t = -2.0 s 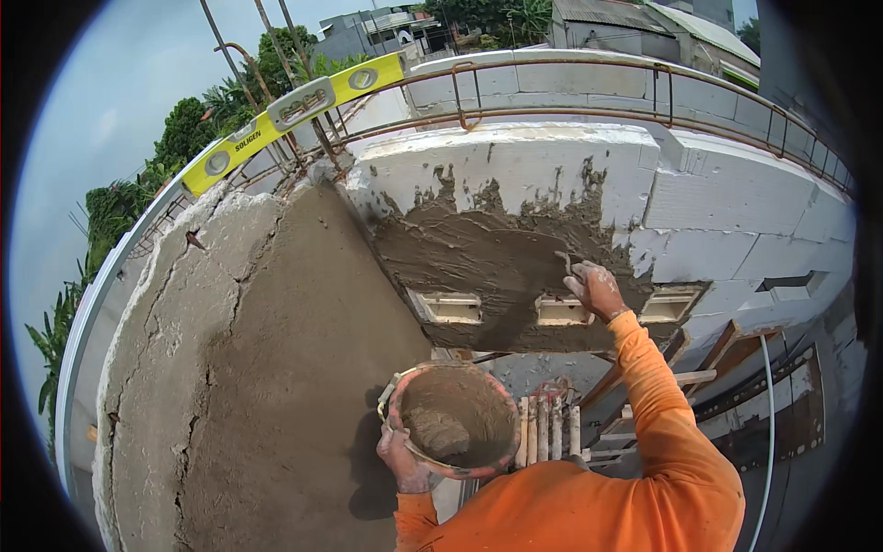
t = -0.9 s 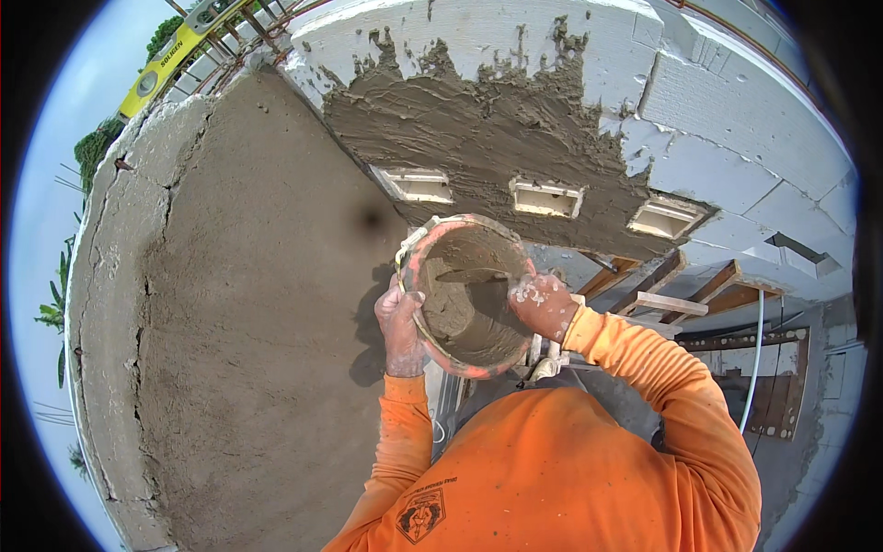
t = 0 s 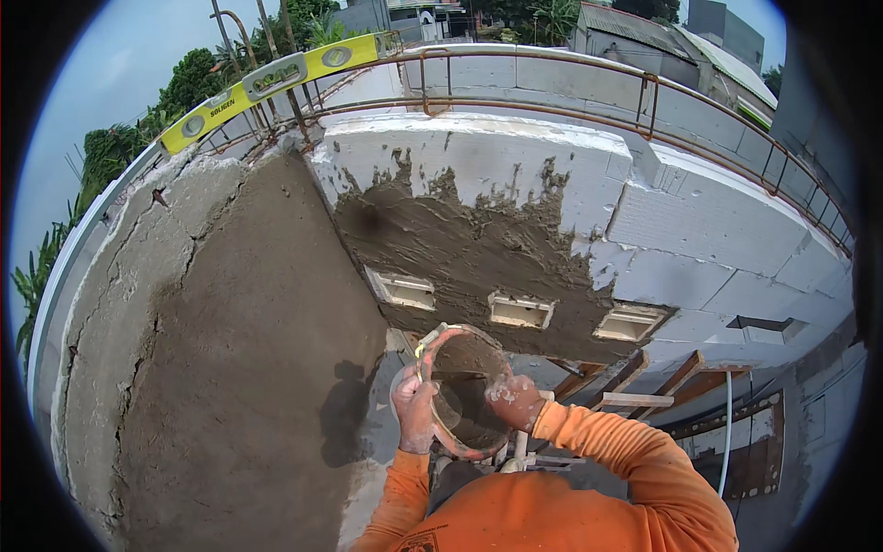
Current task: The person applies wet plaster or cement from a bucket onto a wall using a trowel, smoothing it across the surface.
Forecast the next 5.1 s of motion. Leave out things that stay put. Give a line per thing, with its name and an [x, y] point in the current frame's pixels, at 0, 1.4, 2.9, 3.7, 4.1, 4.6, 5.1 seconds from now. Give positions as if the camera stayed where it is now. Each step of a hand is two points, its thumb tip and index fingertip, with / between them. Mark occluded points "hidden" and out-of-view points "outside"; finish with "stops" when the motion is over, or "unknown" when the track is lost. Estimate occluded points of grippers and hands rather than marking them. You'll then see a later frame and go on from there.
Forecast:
orange mortar bucket: [465, 392] [384, 383] [359, 399] [357, 399] [357, 406] [357, 405] [369, 391]
wooden-handled trowel: [473, 378] [405, 401] [381, 244] [430, 206] [441, 244] [455, 221] [397, 361]
left hand: [430, 386]/[429, 390] [341, 383]/[342, 375] [314, 408]/[315, 404] [304, 409]/[301, 409] [309, 412]/[309, 407] [309, 411]/[310, 408] [334, 387]/[339, 386]
right hand: [497, 403]/[496, 400] [439, 406]/[456, 409] [409, 281]/[421, 272] [440, 244]/[449, 237] [448, 281]/[456, 274] [465, 259]/[473, 258] [432, 386]/[433, 379]

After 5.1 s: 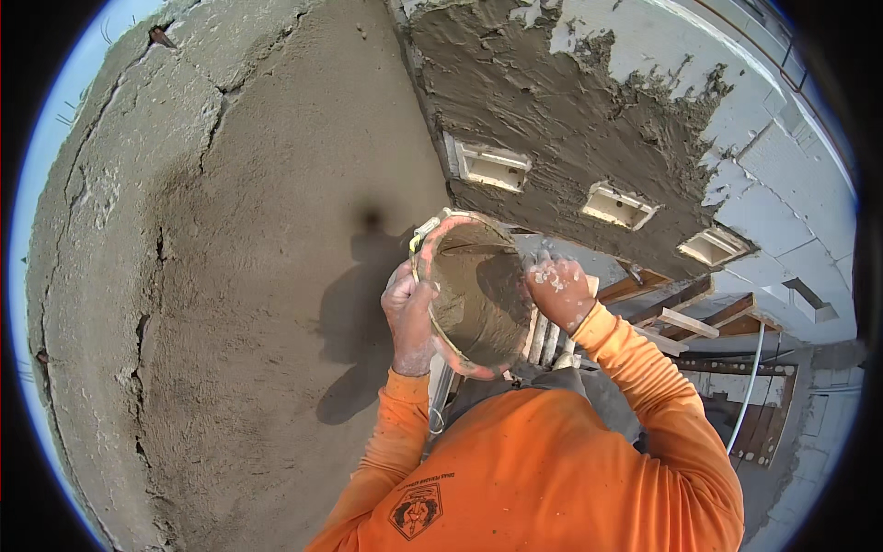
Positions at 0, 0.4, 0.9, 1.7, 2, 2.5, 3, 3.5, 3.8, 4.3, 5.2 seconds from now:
orange mortar bucket: [475, 294] [482, 281] [502, 284] [467, 285] [463, 289] [443, 304] [444, 301] [445, 301] [454, 296] [450, 301] [469, 296]
wooden-handled trowel: [494, 253] [495, 268] [501, 313] [586, 67] [618, 50] [571, 84] [610, 114] [482, 64] [512, 86] [569, 139] [642, 97]
left hand: [427, 289]/[434, 288] [452, 274]/[451, 276] [467, 286]/[461, 291] [394, 305]/[397, 308] [391, 303]/[395, 303] [370, 315]/[371, 320] [367, 312]/[368, 316] [369, 312]/[371, 317] [380, 302]/[381, 306] [376, 309]/[376, 314] [403, 308]/[404, 311]
right hand: [536, 285]/[538, 276] [528, 295]/[530, 290] [545, 327]/[542, 317] [657, 94]/[663, 122] [670, 114]/[672, 127] [575, 126]/[584, 117] [594, 161]/[589, 159] [486, 113]/[494, 115] [519, 128]/[533, 130] [563, 180]/[570, 184] [652, 135]/[667, 132]

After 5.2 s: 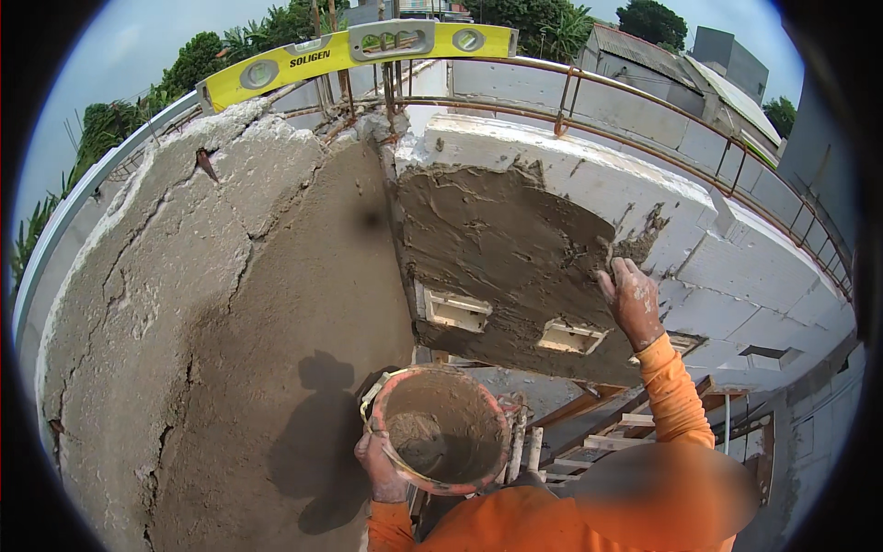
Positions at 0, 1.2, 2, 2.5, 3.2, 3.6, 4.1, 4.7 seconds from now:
orange mortar bucket: [440, 429] [434, 430] [441, 437] [441, 433] [457, 423] [461, 427] [472, 431] [484, 430]
wooden-handled trowel: [590, 246] [506, 258] [452, 211] [502, 331] [437, 444] [455, 450] [469, 417] [465, 451]
left hand: [379, 439]/[381, 442] [381, 425]/[383, 423] [399, 442]/[398, 433] [401, 434]/[401, 422] [414, 419]/[420, 404] [416, 421]/[423, 409] [435, 422]/[437, 425] [446, 433]/[443, 440]
right hand: [598, 278]/[611, 272] [532, 300]/[547, 303] [481, 257]/[496, 255] [531, 360]/[539, 356] [477, 467]/[473, 455] [497, 463]/[494, 455] [495, 439]/[495, 432] [502, 463]/[501, 451]

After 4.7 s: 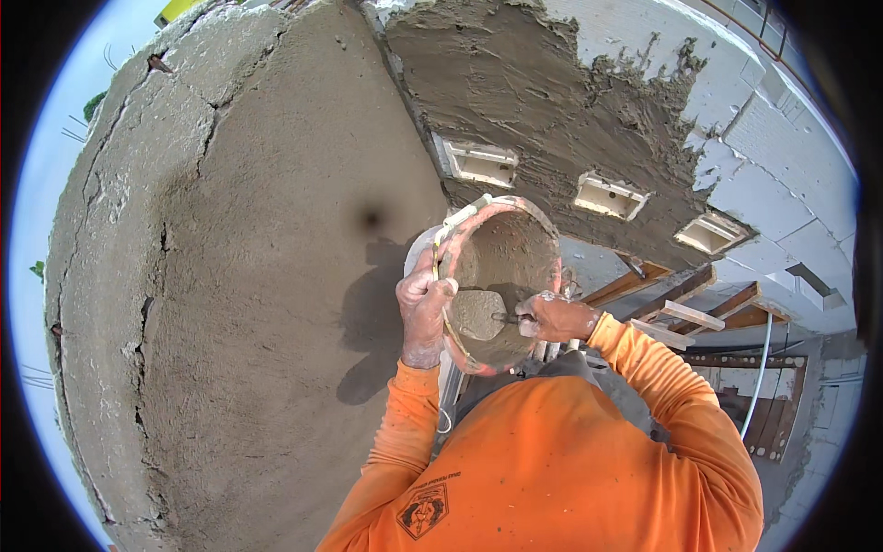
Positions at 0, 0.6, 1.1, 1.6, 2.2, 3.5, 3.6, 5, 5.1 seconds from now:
orange mortar bucket: [494, 284] [509, 273] [505, 278] [468, 279] [459, 280] [546, 261] [547, 262] [566, 255] [568, 257]
wooden-handled trowel: [486, 315] [554, 284] [713, 66] [603, 125] [655, 147] [563, 289] [557, 299] [552, 253] [557, 226]
left hand: [450, 287]/[447, 295] [419, 288]/[426, 268] [430, 290]/[435, 276] [395, 274]/[400, 270] [378, 273]/[389, 259] [502, 252]/[507, 243] [506, 251]/[511, 242] [520, 251]/[525, 230] [520, 251]/[525, 228]
right hand: [525, 331]/[526, 318] [632, 287]/[630, 278] [786, 119]/[777, 137] [613, 168]/[625, 162] [654, 187]/[663, 190] [594, 314]/[598, 314] [588, 329]/[594, 331] [592, 291]/[591, 281] [596, 280]/[597, 269]

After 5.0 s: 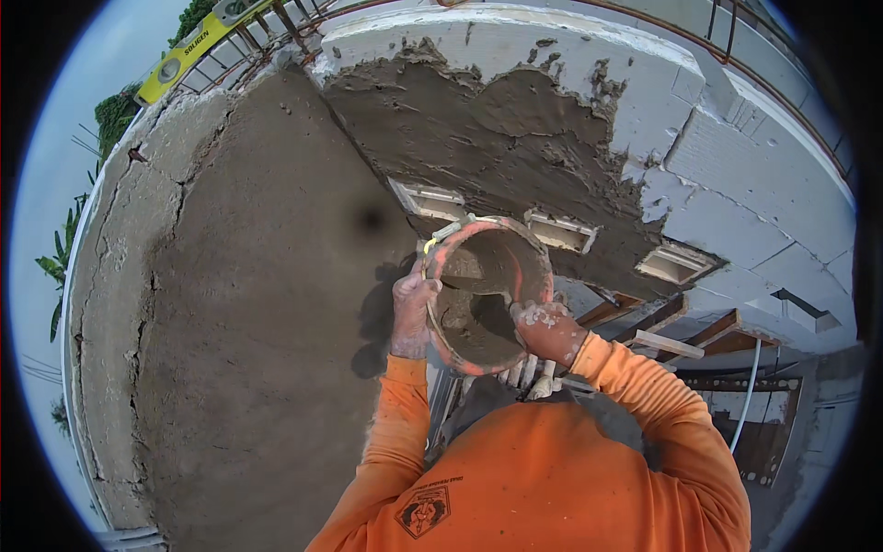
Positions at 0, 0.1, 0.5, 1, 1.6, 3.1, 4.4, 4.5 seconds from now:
orange mortar bucket: [487, 295] [486, 298] [466, 308] [460, 301] [466, 296] [427, 307] [389, 319] [391, 316]
wooden-handled trowel: [484, 291] [485, 267] [467, 276] [467, 287] [486, 274] [469, 312] [506, 124] [526, 120]
left hand: [440, 292]/[448, 272] [437, 293]/[444, 272] [416, 308]/[423, 290] [420, 295]/[418, 303] [433, 296]/[436, 290] [348, 330]/[357, 300] [321, 314]/[330, 300] [321, 311]/[331, 296]
right hand: [523, 328]/[523, 318] [524, 318]/[525, 308] [504, 319]/[500, 307] [496, 327]/[498, 323] [506, 329]/[515, 315] [575, 304]/[582, 305] [509, 173]/[524, 161] [525, 172]/[540, 161]

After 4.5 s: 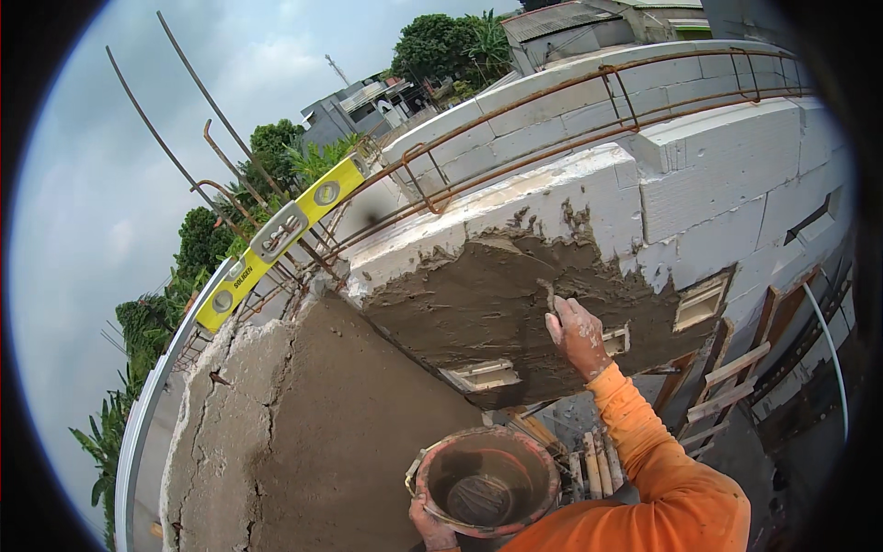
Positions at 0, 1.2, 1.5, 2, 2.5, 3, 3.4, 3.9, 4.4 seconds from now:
orange mortar bucket: [487, 480] [473, 485] [478, 480] [478, 469] [486, 472] [482, 471] [480, 473] [494, 464] [479, 478]
wooden-handled trowel: [533, 276] [501, 276] [467, 290] [555, 265] [494, 311] [492, 328] [482, 295] [550, 270] [505, 316]
left hand: [420, 496]/[425, 482] [412, 497]/[417, 484] [418, 493]/[421, 483] [415, 484]/[419, 476] [431, 485]/[433, 481] [427, 482]/[429, 478] [421, 487]/[423, 471] [425, 476]/[430, 456] [417, 490]/[421, 478]
right hand: [550, 317]/[557, 302] [505, 323]/[497, 328] [478, 333]/[489, 332] [562, 319]/[567, 320] [524, 355]/[533, 365] [520, 375]/[524, 383] [504, 335]/[513, 334] [559, 304]/[571, 301] [524, 348]/[530, 348]

